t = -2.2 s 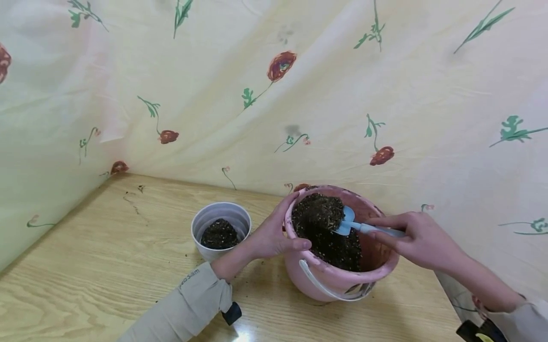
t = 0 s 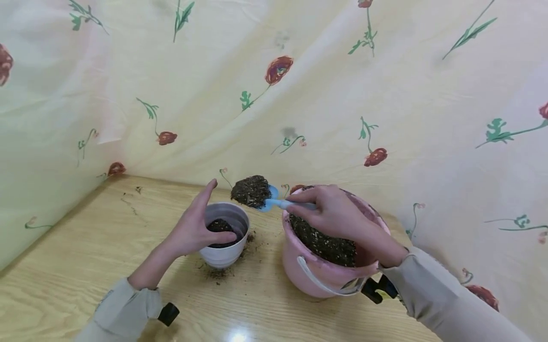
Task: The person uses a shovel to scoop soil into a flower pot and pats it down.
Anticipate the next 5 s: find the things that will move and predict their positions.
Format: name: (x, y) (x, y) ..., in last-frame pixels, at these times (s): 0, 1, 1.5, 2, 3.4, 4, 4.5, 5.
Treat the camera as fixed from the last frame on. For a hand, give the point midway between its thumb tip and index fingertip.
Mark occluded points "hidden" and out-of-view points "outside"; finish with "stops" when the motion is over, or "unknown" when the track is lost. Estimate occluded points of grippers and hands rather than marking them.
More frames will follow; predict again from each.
small blue garden shovel: (276, 201) (248, 216) (250, 225) (246, 224) (330, 207) (362, 221) (381, 238) (370, 248)
left hand: (235, 207) (224, 216) (224, 217) (224, 216) (264, 211) (293, 211) (310, 210) unknown
right hand: (293, 207) (262, 217) (263, 229) (265, 228) (347, 210) (382, 226) (401, 245) (393, 249)

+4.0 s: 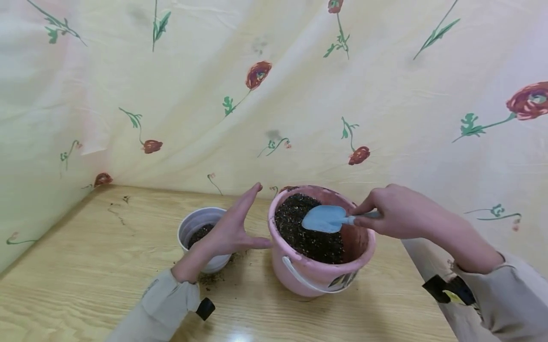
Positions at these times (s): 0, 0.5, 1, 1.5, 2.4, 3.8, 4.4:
small blue garden shovel: (342, 219) (362, 235) (351, 245) (338, 241) (328, 235) (313, 228) (313, 231)
left hand: (275, 213) (293, 211) unknown
right hand: (361, 223) (381, 241) (372, 246) (357, 243) (343, 238) (330, 230) (327, 230)

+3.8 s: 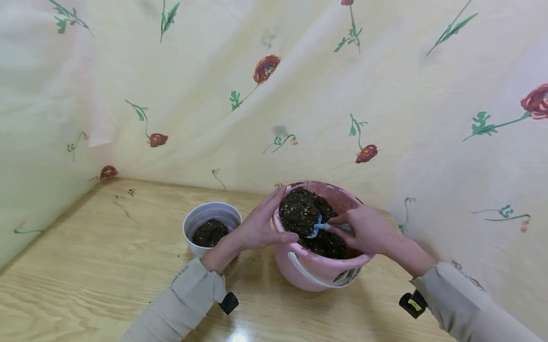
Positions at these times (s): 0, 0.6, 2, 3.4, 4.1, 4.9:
small blue garden shovel: (319, 226) (319, 229) (329, 222) (315, 214) (280, 212) (240, 213)
right hand: (337, 229) (334, 229) (348, 223) (334, 217) (297, 218) (256, 214)

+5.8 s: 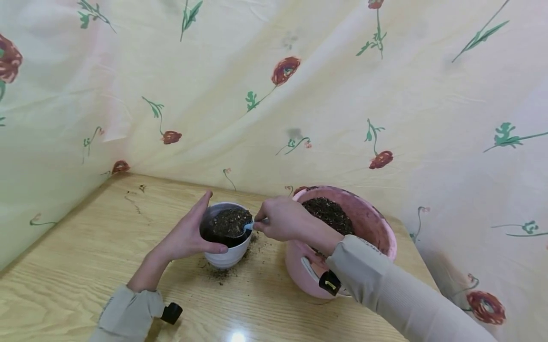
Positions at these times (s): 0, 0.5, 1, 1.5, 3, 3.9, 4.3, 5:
small blue garden shovel: (249, 226) (250, 228) (255, 226) (259, 225) (335, 212) (369, 226) (378, 228) (372, 229)
right hand: (262, 228) (268, 233) (278, 218) (281, 215) (356, 213) (387, 231) (395, 234) (394, 237)

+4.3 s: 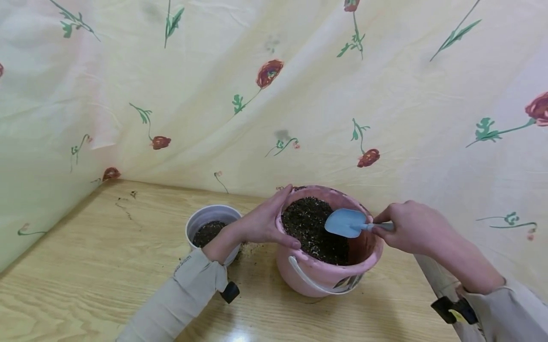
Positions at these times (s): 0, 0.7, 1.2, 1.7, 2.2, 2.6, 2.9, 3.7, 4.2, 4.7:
small blue garden shovel: (363, 225) (357, 225) (359, 223) (354, 219) (337, 232) (333, 236) (332, 242) (326, 237) (329, 228) (333, 230)
right hand: (380, 230) (378, 233) (380, 231) (376, 228) (365, 235) (361, 240) (351, 243) (346, 238) (349, 230) (351, 231)

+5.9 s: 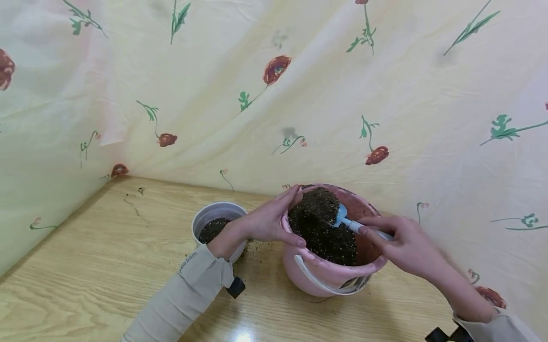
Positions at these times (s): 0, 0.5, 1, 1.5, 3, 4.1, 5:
small blue garden shovel: (344, 220) (346, 220) (335, 219) (310, 218) (249, 219) (242, 214) (243, 207)
left hand: (311, 211) (308, 210) (293, 208) (273, 207) (225, 218) stops
right hand: (367, 228) (370, 229) (358, 228) (330, 225) (262, 224) (268, 225) (269, 211)

